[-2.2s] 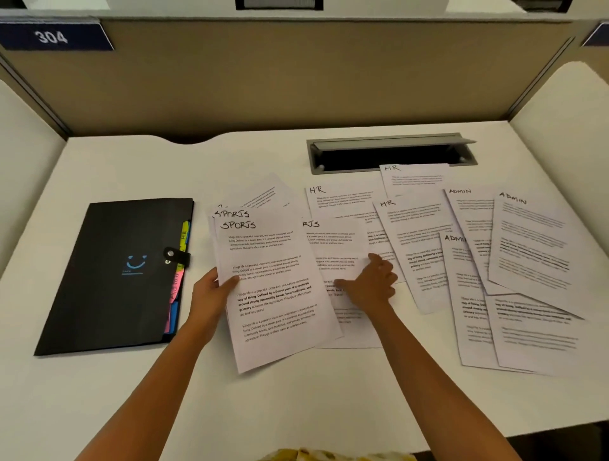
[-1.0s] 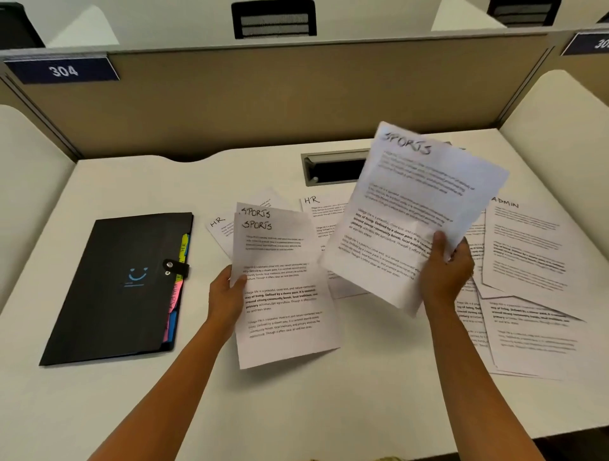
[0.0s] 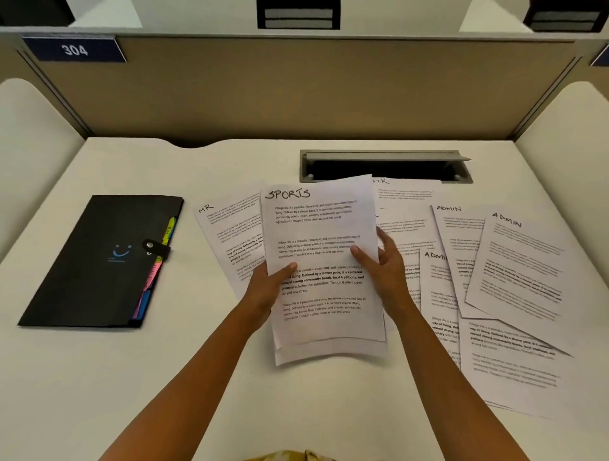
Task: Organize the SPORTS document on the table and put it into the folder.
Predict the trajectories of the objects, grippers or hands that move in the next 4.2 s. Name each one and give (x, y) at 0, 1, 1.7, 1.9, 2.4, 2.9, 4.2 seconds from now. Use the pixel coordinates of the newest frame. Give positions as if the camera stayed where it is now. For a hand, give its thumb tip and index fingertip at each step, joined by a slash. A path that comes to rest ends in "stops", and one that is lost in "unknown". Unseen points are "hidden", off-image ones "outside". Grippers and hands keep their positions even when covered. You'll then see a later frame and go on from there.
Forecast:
bunch of SPORTS sheets: (326, 280) (318, 249) (318, 250) (315, 256) (312, 252) (302, 251) (229, 266)
sheet headed SPORTS: (323, 261) (318, 249) (318, 250) (315, 256) (312, 252) (302, 251) (229, 266)
left hand: (297, 265)/(296, 256) (287, 229)/(285, 214) (296, 246)/(288, 221) (302, 253)/(288, 227) (297, 264)/(286, 234) (289, 277)/(275, 261) (153, 278)/(124, 261)
right hand: (353, 251)/(368, 232) (338, 237)/(345, 216) (334, 253)/(341, 228) (330, 262)/(338, 236) (328, 271)/(334, 244) (324, 274)/(328, 259) (254, 263)/(262, 256)

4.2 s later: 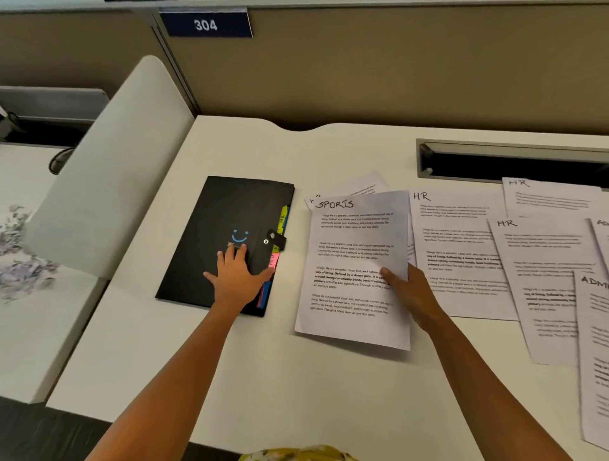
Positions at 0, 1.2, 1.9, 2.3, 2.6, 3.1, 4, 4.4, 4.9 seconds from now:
black expanding folder with smiley: (228, 242) (222, 244) (221, 244) stops
bunch of SPORTS sheets: (357, 268) (345, 282) (341, 277) stops
sheet headed SPORTS: (357, 268) (345, 282) (341, 277) stops
left hand: (273, 268)/(243, 246) (232, 258)/(235, 243) (235, 255)/(231, 233) (245, 254)/(231, 231) (247, 258)/(230, 232) (239, 262)/(227, 234) (247, 275)/(243, 257) (250, 262)/(236, 250) (230, 260)/(233, 234)
right hand: (382, 267)/(385, 259) (370, 278)/(376, 270) (350, 272)/(388, 247) (250, 266)/(255, 253) (254, 269)/(256, 260) (268, 266)/(263, 248) (258, 245)/(264, 248) (245, 239)/(252, 244) (286, 247)/(281, 239)

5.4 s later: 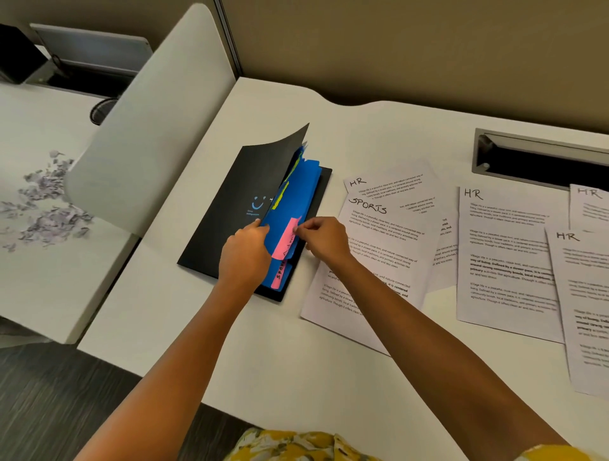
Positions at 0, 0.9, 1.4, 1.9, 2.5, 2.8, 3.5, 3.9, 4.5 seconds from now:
bunch of SPORTS sheets: (375, 267) (375, 267) (375, 267) (375, 267) (370, 273) (376, 267) (372, 231) (340, 229) (302, 233)
sheet headed SPORTS: (375, 267) (375, 267) (375, 267) (375, 267) (370, 273) (376, 267) (372, 231) (340, 229) (302, 233)
left hand: (269, 246)/(266, 227) (256, 224)/(262, 198) (266, 237)/(267, 218) (268, 241)/(271, 221) (266, 238)/(269, 220) (266, 238)/(269, 220) (257, 235)/(262, 218) (251, 237)/(259, 220) (263, 238)/(267, 218)
right hand: (295, 227)/(297, 233) (307, 242)/(301, 237) (334, 246)/(335, 229) (385, 264)/(449, 260) (395, 259)/(423, 260) (414, 254)/(424, 245) (413, 204)/(411, 195) (379, 196)/(379, 191) (341, 206)/(343, 199)

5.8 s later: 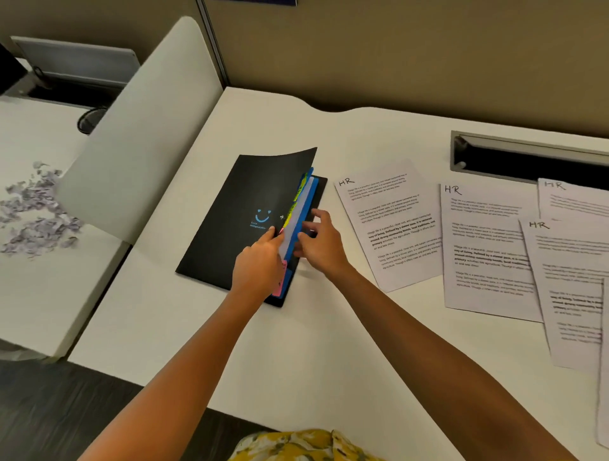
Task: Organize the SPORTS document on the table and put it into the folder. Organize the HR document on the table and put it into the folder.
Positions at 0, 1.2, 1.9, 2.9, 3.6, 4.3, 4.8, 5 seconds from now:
sheet headed HR: (395, 224) (510, 246) (557, 277) (583, 354) (575, 364) (496, 324) (499, 323) (485, 328)
sheet headed HR: (488, 249) (542, 261) (544, 245) (471, 266) (468, 270) (464, 200) (459, 199) (450, 201)
sheet headed HR: (568, 290) (568, 290) (568, 290) (567, 282) (530, 275) (429, 269) (423, 269) (419, 272)
sheet headed HR: (575, 200) (575, 200) (575, 200) (575, 200) (575, 200) (575, 200) (527, 243) (526, 246)
left hand: (282, 261)/(278, 232) (408, 250)/(355, 234) (407, 281)/(405, 265) (405, 280)/(388, 266) (408, 281)/(391, 263) (393, 264)/(384, 252) (390, 264)/(382, 252) (387, 267)/(376, 255)
right hand: (299, 235)/(311, 212) (460, 302)/(505, 272) (476, 292)/(480, 264) (522, 303)/(567, 298) (501, 270)/(503, 272) (476, 257)/(501, 243) (493, 264)/(517, 245) (508, 267)/(521, 244)

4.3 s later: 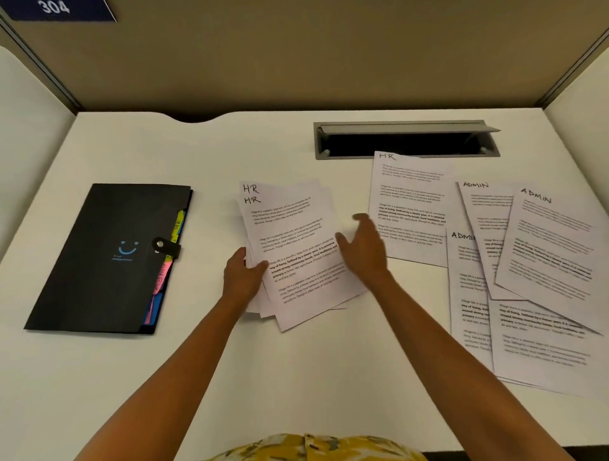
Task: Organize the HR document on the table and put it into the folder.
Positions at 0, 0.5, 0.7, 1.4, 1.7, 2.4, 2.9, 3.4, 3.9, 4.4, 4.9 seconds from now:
sheet headed HR: (281, 190) (274, 191) (268, 194) hidden hidden hidden hidden hidden hidden hidden hidden
sheet headed HR: (411, 207) (391, 211) (390, 215) (292, 253) (291, 256) (298, 202) (285, 235) (287, 245) (283, 241) (284, 253) (267, 260)
left hand: (265, 260)/(258, 251) (262, 261)/(253, 252) (259, 265)/(250, 256) (264, 263)/(262, 250) (262, 269)/(261, 250) (267, 211)/(254, 187) (258, 208)/(253, 195) (265, 234)/(257, 213) (267, 241)/(253, 217) (270, 268)/(258, 236) (256, 275)/(249, 267)
right hand: (337, 236)/(358, 218) (356, 238)/(373, 216) (366, 239)/(374, 215) (254, 309)/(264, 272) (324, 251)/(370, 226) (319, 209)/(325, 189) (318, 215)/(325, 192) (312, 238)/(318, 217) (305, 249)/(313, 220) (302, 263)/(306, 233) (303, 253)/(302, 249)

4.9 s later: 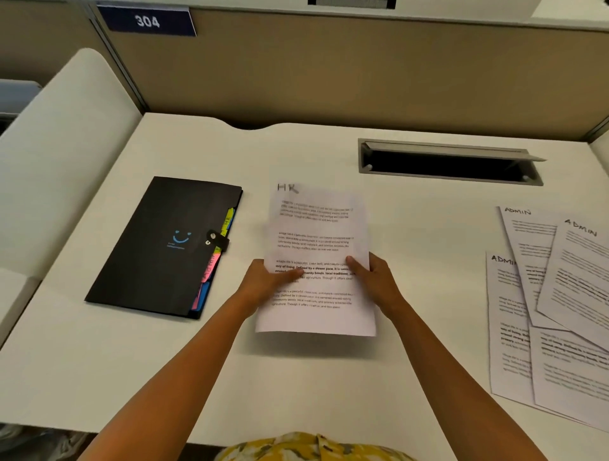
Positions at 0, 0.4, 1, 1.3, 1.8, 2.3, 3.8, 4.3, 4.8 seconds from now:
black expanding folder with smiley: (168, 244) (168, 244) (165, 244) (163, 245) (160, 245) (152, 246) (179, 244) stops
sheet headed HR: (318, 259) (310, 268) (308, 267) (308, 263) (298, 210) (259, 242) (211, 270) (210, 272) hidden
left hand: (303, 273)/(294, 265) (240, 253)/(230, 247) (199, 259)/(187, 265) (171, 255)/(173, 272) (159, 252)/(162, 271) (159, 252)/(162, 270) (195, 251)/(193, 255) (199, 249)/(199, 253) (229, 267)/(214, 275)
right hand: (348, 257)/(345, 254) (337, 260)/(339, 259) (335, 259)/(338, 257) (332, 257)/(333, 255) (271, 230)/(260, 224) (289, 233)/(289, 232) (202, 241)/(210, 230) (198, 245)/(210, 237) (252, 270)/(251, 264)

